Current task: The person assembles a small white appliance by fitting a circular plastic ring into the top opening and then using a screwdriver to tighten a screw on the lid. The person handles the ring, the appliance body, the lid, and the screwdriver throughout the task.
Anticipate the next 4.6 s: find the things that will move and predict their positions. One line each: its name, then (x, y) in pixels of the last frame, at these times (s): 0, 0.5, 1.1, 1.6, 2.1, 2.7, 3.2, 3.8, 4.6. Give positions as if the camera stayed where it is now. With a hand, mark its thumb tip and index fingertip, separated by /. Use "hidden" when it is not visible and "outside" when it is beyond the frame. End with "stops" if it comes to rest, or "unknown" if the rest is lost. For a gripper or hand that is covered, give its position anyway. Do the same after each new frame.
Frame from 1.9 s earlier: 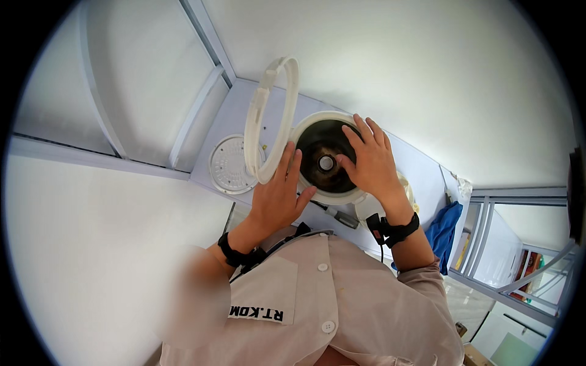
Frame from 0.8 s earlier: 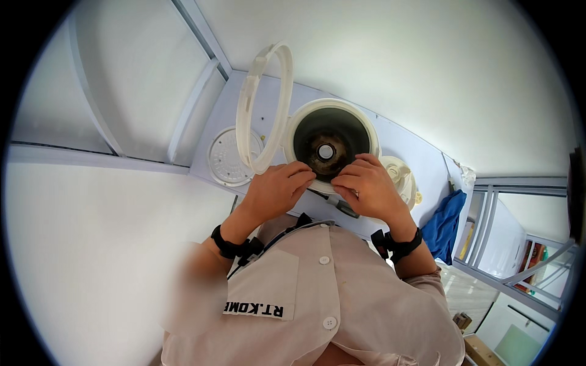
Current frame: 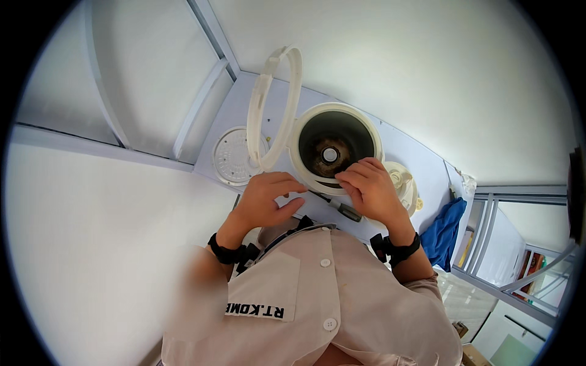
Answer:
white plastic lid ring: (275, 109) (277, 111) (301, 115) (303, 114) (305, 107) (300, 113) (311, 117) (327, 122) (338, 135)
translucent rubber gasket ring: (336, 147) (334, 144) (325, 146) (321, 145) (308, 133) (301, 145) (305, 121) (319, 120) (341, 127)
left hand: (298, 198)/(302, 191) (267, 174)/(259, 158) (285, 172)/(276, 139) (297, 162)/(294, 115) (288, 139)/(298, 129) (273, 126)/(292, 118) (293, 148)/(299, 129) (326, 160)/(332, 144) (352, 167)/(361, 154)
right hand: (344, 183)/(341, 180) (359, 165)/(359, 159) (334, 137)/(333, 134) (322, 129)/(317, 129) (307, 130)/(303, 120) (306, 113)/(302, 87) (319, 141)/(303, 111) (347, 144)/(335, 119) (367, 164)/(361, 131)

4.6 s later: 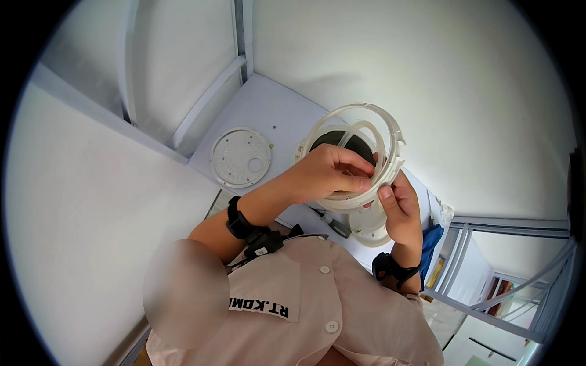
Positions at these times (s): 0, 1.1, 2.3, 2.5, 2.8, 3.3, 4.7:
white plastic lid ring: (355, 156) (353, 160) (353, 150) (353, 151) (353, 152) (343, 138) (317, 128)
translucent rubber gasket ring: (361, 149) (373, 160) (357, 161) (357, 161) (361, 152) (354, 155) (347, 151)
left hand: (365, 186)/(372, 176) (373, 179)/(377, 184) (350, 167)/(352, 162) (350, 168)/(351, 162) (359, 193)/(357, 169) (354, 194)/(355, 165) (331, 182)/(331, 160)
right hand: (381, 185)/(376, 155) (376, 191)/(373, 166) (365, 178)/(360, 154) (369, 179)/(356, 155) (372, 179)/(363, 154) (358, 149)/(371, 127) (373, 149)/(372, 142)

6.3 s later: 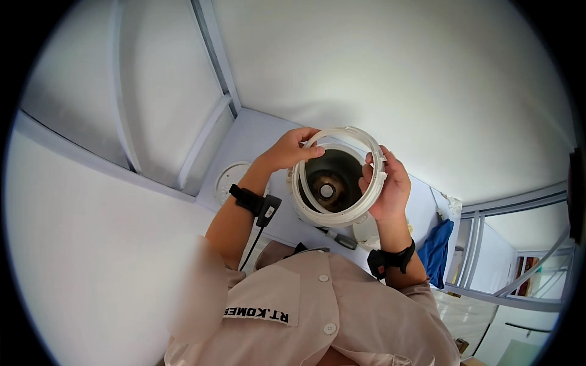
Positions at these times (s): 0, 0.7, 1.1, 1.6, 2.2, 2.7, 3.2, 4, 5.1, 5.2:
white plastic lid ring: (339, 176) (336, 177) (331, 183) (327, 179) (335, 183) stops
translucent rubber gasket ring: (341, 174) (374, 174) (404, 195) (401, 213) (426, 238) (438, 235) (433, 242) (412, 232) stops
left hand: (323, 148)/(325, 137) (320, 142)/(321, 135) (316, 148)/(320, 137) (313, 144)/(317, 132) (352, 175)/(357, 166) (410, 235)/(411, 230) (424, 251)/(429, 239) (400, 230)/(404, 223) (256, 219)/(233, 199) (257, 220)/(222, 193)
right hand: (393, 152)/(376, 147) (408, 165)/(407, 155) (421, 206)/(426, 198) (428, 241)/(436, 231) (446, 258)/(451, 251) (445, 241)/(450, 234) (423, 251)/(435, 229) (422, 244)/(431, 234) (339, 238)/(338, 230) (337, 237)/(337, 227)

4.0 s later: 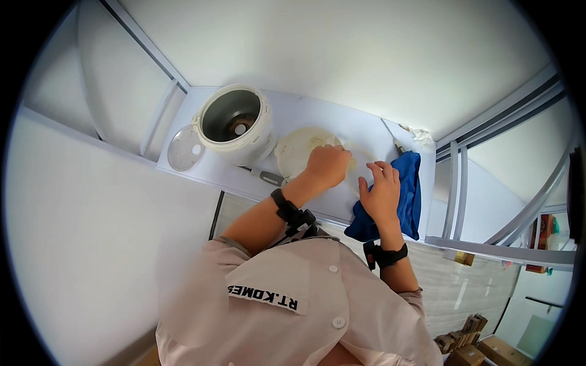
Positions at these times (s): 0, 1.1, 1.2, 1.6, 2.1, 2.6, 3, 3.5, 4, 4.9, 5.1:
round metal inner lid plate: (186, 149) (186, 149) (186, 149) (186, 149) (193, 149) (194, 149) (193, 150) (178, 142) (168, 132) (177, 127) (192, 123)
gray-handled screwdriver: (263, 175) (261, 174) (260, 172) (262, 174) (217, 175) (217, 156) (217, 153) (204, 150) (192, 150) (205, 144) (219, 144)
left hand: (338, 164)/(345, 158) (198, 172)/(176, 156) (203, 175)/(171, 155) (207, 172)/(177, 148) (178, 157)/(174, 153) (183, 163)/(180, 157) (184, 167)/(179, 160) (169, 158)/(164, 150) (161, 141)/(157, 132) (165, 132)/(164, 121) (179, 127)/(178, 114)
right hand: (365, 175)/(372, 161) (273, 181)/(271, 173) (274, 181)/(273, 171) (275, 184)/(273, 175) (227, 186)/(227, 176) (219, 169)/(222, 154) (219, 166)/(217, 152) (209, 165)/(205, 150) (197, 168)/(191, 150) (208, 159)/(213, 126) (218, 157)/(231, 128)

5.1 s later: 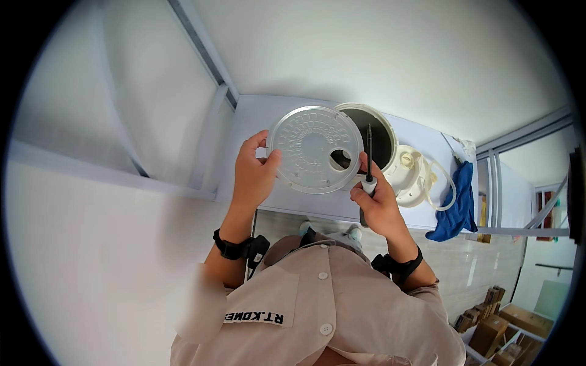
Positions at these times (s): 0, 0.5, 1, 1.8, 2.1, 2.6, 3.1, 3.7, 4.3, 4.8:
round metal inner lid plate: (314, 149) (345, 145) (353, 142) (356, 142) (356, 141) (357, 140) (361, 141) stops
gray-handled screwdriver: (369, 178) (388, 174) (401, 168) (406, 169) (404, 172) (385, 176) (381, 189) (381, 193) (387, 187) (389, 189)
left hand: (277, 152)/(264, 133) (307, 145)/(296, 124) (318, 141)/(311, 123) (323, 134)/(316, 118) (322, 132)/(315, 112) (318, 141)/(313, 123) (317, 129)/(314, 119) (319, 131)/(318, 117) (318, 129)/(318, 116) (320, 133)/(322, 121)
right hand: (353, 190)/(359, 155) (374, 185)/(385, 157) (387, 177)/(390, 153) (392, 179)/(393, 157) (391, 183)/(392, 160) (389, 189)/(385, 155) (386, 201)/(381, 167) (384, 204)/(381, 171) (386, 197)/(382, 171) (389, 199)/(381, 171)

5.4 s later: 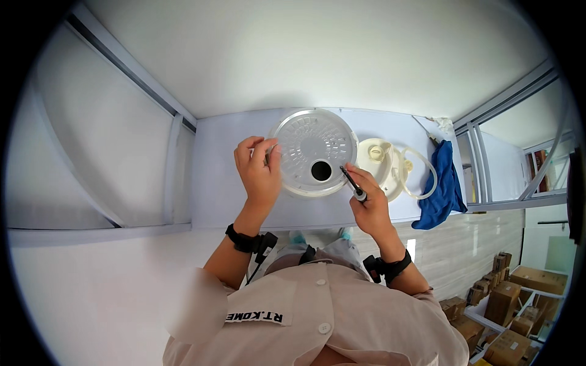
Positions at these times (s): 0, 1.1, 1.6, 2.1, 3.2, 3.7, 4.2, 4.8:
gray-handled screwdriver: (358, 191) (352, 195) (359, 175) (361, 176) (374, 165) stops
left hand: (275, 146)/(274, 142) (302, 179)/(297, 177) (303, 179)/(298, 177) (301, 172)/(295, 172) (329, 168)/(327, 164) (333, 181)/(334, 173) (330, 181)/(330, 173) (328, 182)/(329, 172)
right hand: (357, 198)/(345, 172) (357, 199)/(344, 170) (342, 180)/(343, 170) (343, 178)/(343, 169) (358, 173)/(355, 165) (359, 176)/(356, 167) stops

